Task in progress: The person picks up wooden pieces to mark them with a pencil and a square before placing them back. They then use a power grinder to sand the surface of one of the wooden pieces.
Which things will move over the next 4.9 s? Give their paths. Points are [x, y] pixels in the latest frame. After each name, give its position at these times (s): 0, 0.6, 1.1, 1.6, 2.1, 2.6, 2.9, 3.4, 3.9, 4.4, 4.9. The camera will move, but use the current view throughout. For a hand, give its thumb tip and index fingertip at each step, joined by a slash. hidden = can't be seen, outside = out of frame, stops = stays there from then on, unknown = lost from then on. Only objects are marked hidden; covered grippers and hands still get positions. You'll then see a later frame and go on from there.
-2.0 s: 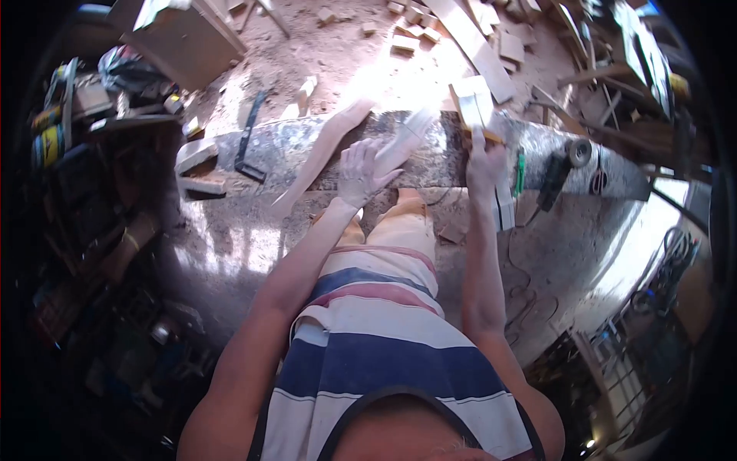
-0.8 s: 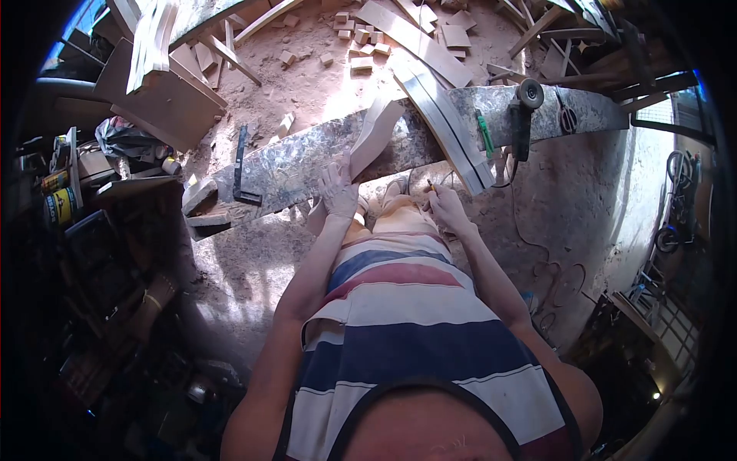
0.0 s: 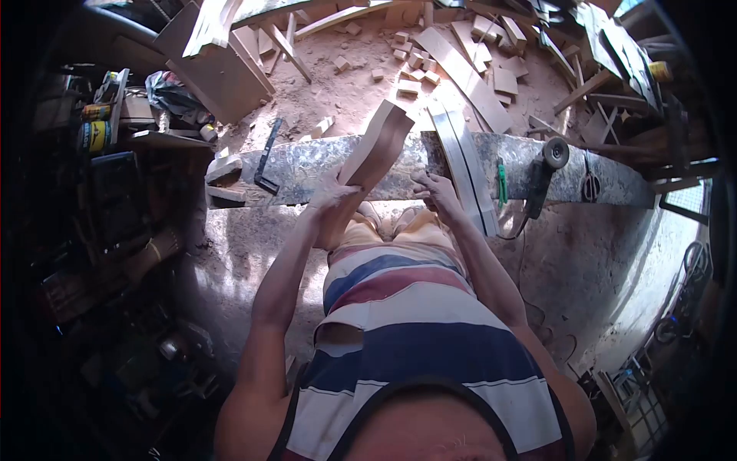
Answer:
yellow pencil: [424, 175] [331, 98] [271, 69] [273, 46] [416, 242] hidden hidden hidden hidden hidden hidden
curved wooden leg: [359, 165] [291, 140] [256, 95] [230, 41] outside outside outside outside outside outside outside
curved wooden leg: [373, 171] [311, 144] [267, 97] [240, 41] outside outside [242, 1] outside outside outside outside
left hand: [361, 190]/[356, 169] [292, 151]/[316, 140] [272, 139]/[253, 128] [239, 75]/[229, 72] [246, 12]/[242, 14] [245, 10]/[235, 9] [211, 2]/[209, 7] [242, 19]/[232, 18] [242, 14]/[239, 13] [244, 16]/[241, 11] [237, 23]/[236, 23]
right hand: [415, 176]/[414, 184] [303, 98]/[309, 102] [243, 77]/[261, 79] [253, 51]/[278, 48] [405, 238]/[405, 245] [406, 276]/[406, 283] [391, 248]/[391, 255] [399, 253]/[399, 260] [408, 255]/[406, 263] [407, 259]/[409, 266] [401, 256]/[400, 265]

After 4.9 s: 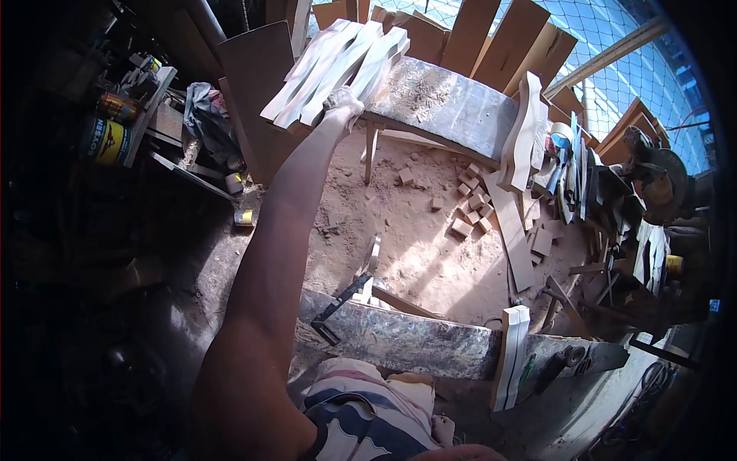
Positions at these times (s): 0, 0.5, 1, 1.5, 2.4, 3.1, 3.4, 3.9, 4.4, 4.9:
yellow pencil: hidden hidden [440, 221] [402, 153] [396, 140] [441, 348] [450, 349] [443, 353] [412, 240] [352, 113]
curved wooden leg: [371, 67] [369, 83] [386, 137] [381, 136] [370, 114] [361, 78] stops
curved wooden leg: [381, 73] [381, 87] [403, 146] [400, 143] [388, 116] [369, 80] stops
pair of curved wooden legs: [342, 69] [342, 69] [342, 69] [342, 69] [342, 69] [342, 73] [343, 71] [344, 73] [310, 82] [332, 108]
left hand: [352, 112]/[348, 109] [363, 117]/[349, 106] [376, 167]/[396, 171] [367, 162]/[388, 162] [375, 154]/[378, 150] [333, 89]/[317, 84] [327, 97]/[321, 96] [329, 102]/[323, 99] [297, 115]/[302, 118] [316, 155]/[332, 157]
right hand: [436, 416]/[432, 421] [443, 406]/[443, 408] [426, 211]/[425, 219] [382, 155]/[391, 164] [378, 136]/[383, 141] [432, 345]/[429, 347] [440, 346]/[439, 345] [433, 348]/[433, 346] [392, 235]/[389, 235] [322, 126]/[335, 131]

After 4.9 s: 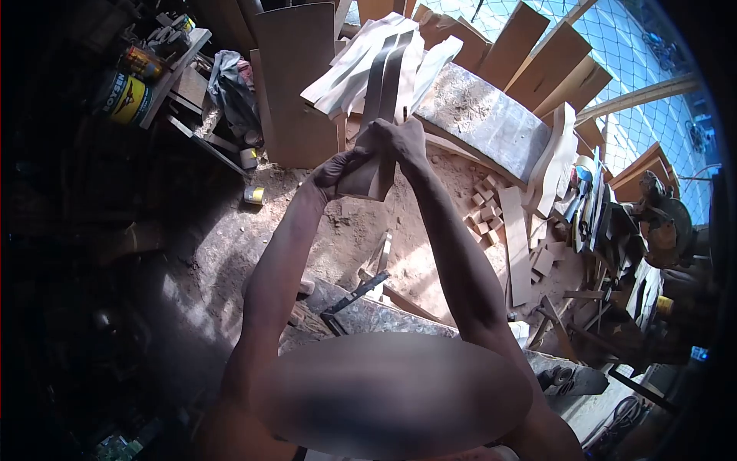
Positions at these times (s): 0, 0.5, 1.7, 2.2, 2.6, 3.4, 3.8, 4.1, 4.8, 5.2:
yellow pencil: [405, 114] hidden [429, 88] [425, 89] [466, 223] [484, 412] [512, 414] [514, 400] [500, 386] [513, 396]
curved wooden leg: [431, 66] [431, 66] [410, 90] [401, 87] stops
curved wooden leg: [439, 69] [439, 69] [417, 93] [408, 91] stops
pair of curved wooden legs: [386, 104] [390, 78] stops
curved wooden leg with pencil lines: [516, 333] [516, 333] [516, 333] [516, 333] [516, 333] [516, 333] [532, 419] [520, 399] [467, 401] [457, 374]
curved wooden leg with pencil lines: [525, 334] [525, 334] [525, 334] [525, 334] [525, 334] [525, 334] [535, 412] [526, 393] [475, 390] [465, 367]
left hand: [362, 149]/[376, 153] [359, 126]/[352, 128] [373, 115]/[376, 117] [363, 112]/[364, 115] [326, 209]/[330, 208] [411, 382]/[409, 350] [415, 385]/[409, 350] [440, 375]/[449, 349] [453, 385]/[475, 371] [446, 376]/[470, 353]
right hand: [375, 121]/[383, 127] [371, 82]/[385, 97] [421, 88]/[417, 87] [418, 88]/[414, 102] [427, 335]/[420, 335] [484, 409]/[488, 400] [496, 413]/[524, 409] [484, 402]/[516, 395] [476, 403]/[500, 385] [499, 395]/[515, 387]

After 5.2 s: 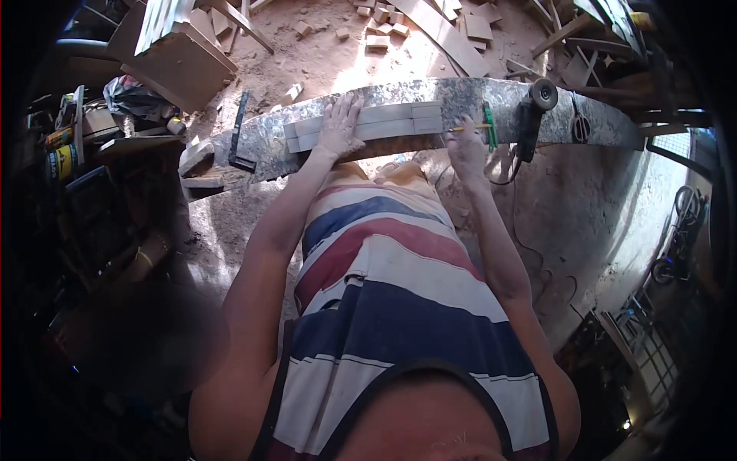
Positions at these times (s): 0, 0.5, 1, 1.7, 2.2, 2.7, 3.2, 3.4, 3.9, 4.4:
yellow pencil: [470, 127] [462, 145] [454, 162] hidden hidden hidden hidden hidden hidden [417, 169]
black metal try square: [237, 131] [238, 125] [231, 140] [466, 126] [485, 218] [480, 204] [468, 193] [467, 192] [459, 159] [396, 121]
curved wooden leg with pencil lines: [366, 130] [370, 131] [370, 131] [370, 131] [370, 131] [370, 131] [370, 131] [367, 132] [369, 146] [364, 154]
curved wooden leg with pencil lines: [366, 115] [359, 118] [359, 118] [370, 115] [368, 99] [362, 98] [359, 105] stops
left hand: [365, 143]/[361, 99] [256, 135]/[241, 134] [246, 153]/[251, 161] [370, 110]/[360, 97] [367, 94]/[352, 94] [360, 110]/[354, 89] [351, 117]/[348, 92] [355, 145]/[356, 120] [350, 164]/[353, 139] [398, 155]/[404, 160]
right hand: [446, 132]/[463, 114] [473, 205]/[468, 214] [451, 175]/[454, 180] [457, 167]/[451, 161] [475, 249]/[473, 242] [471, 236]/[469, 229] [455, 224]/[454, 219] [454, 223]/[452, 216] [448, 194]/[445, 188] [400, 194]/[412, 169]

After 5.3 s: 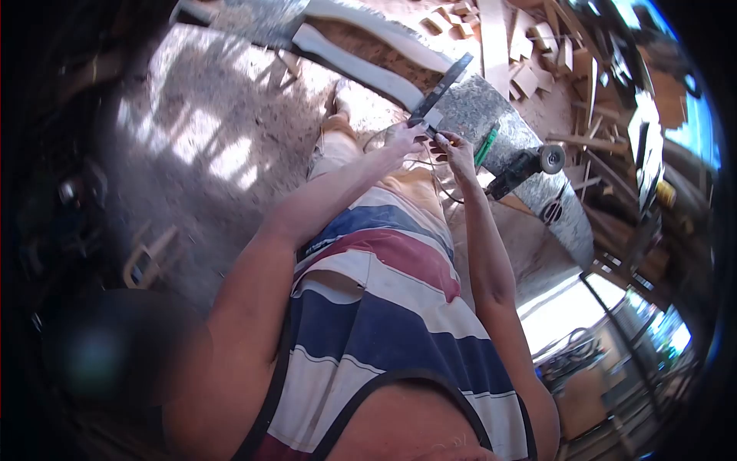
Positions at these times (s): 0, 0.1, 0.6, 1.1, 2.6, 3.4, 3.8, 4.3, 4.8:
yellow pencil: [439, 135] [441, 135] [453, 117] [450, 116] hidden [461, 94] [481, 98] [469, 91] [461, 78]
black metal try square: [439, 91] [437, 92] [432, 94] [431, 91] [450, 136] [454, 39] [442, 72] [433, 77] [436, 74]
left hand: [426, 125]/[427, 126] [426, 122]/[426, 122] [423, 123]/[422, 122] [426, 121]/[424, 122] [427, 145]/[424, 142] [455, 38]/[449, 41] [466, 64]/[469, 65] [455, 70]/[461, 74] [457, 69]/[464, 73]
right hand: [438, 136]/[434, 134] [439, 134]/[437, 132] [435, 117]/[438, 109] [443, 110]/[447, 103] [488, 121]/[484, 110] [452, 78]/[449, 77] [472, 88]/[476, 86] [460, 78]/[461, 83] [482, 92]/[478, 93]

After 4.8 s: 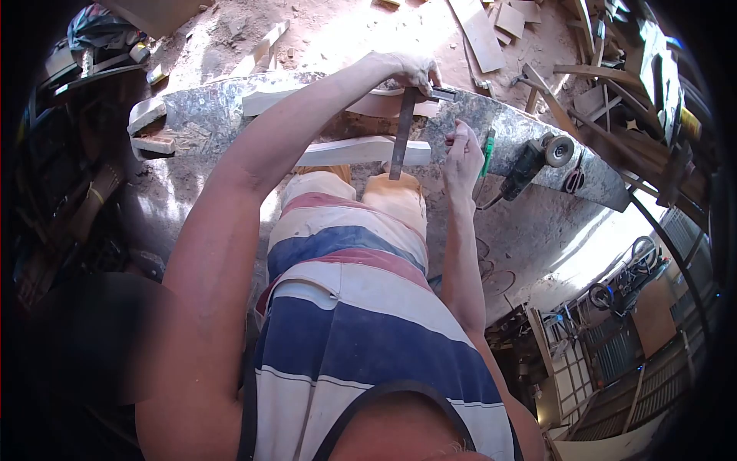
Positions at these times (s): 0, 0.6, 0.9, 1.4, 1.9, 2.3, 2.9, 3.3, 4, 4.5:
yellow pencil: [434, 113] [411, 109] [412, 109] [439, 142] [463, 174] [447, 153] [421, 130] [410, 130] [469, 134] [436, 139]
black metal try square: [404, 127] [402, 129] [401, 128] [405, 119] [320, 88] [203, 113] [212, 114] stops
left hand: [426, 97]/[436, 92] [425, 96]/[437, 92] [425, 97]/[436, 92] [425, 96]/[438, 90] [275, 46]/[282, 39] [196, 146]/[203, 142] [354, 170]/[345, 140] [358, 160]/[365, 127] [359, 159]/[365, 128] [378, 171]/[373, 129]
right hand: [460, 129]/[458, 123] [402, 120]/[404, 104] [400, 122]/[405, 105] [396, 136]/[399, 124] [460, 170]/[457, 162] [438, 155]/[438, 152] [414, 143]/[419, 137] [407, 143]/[407, 132] [458, 136]/[457, 133] [435, 130]/[434, 127]

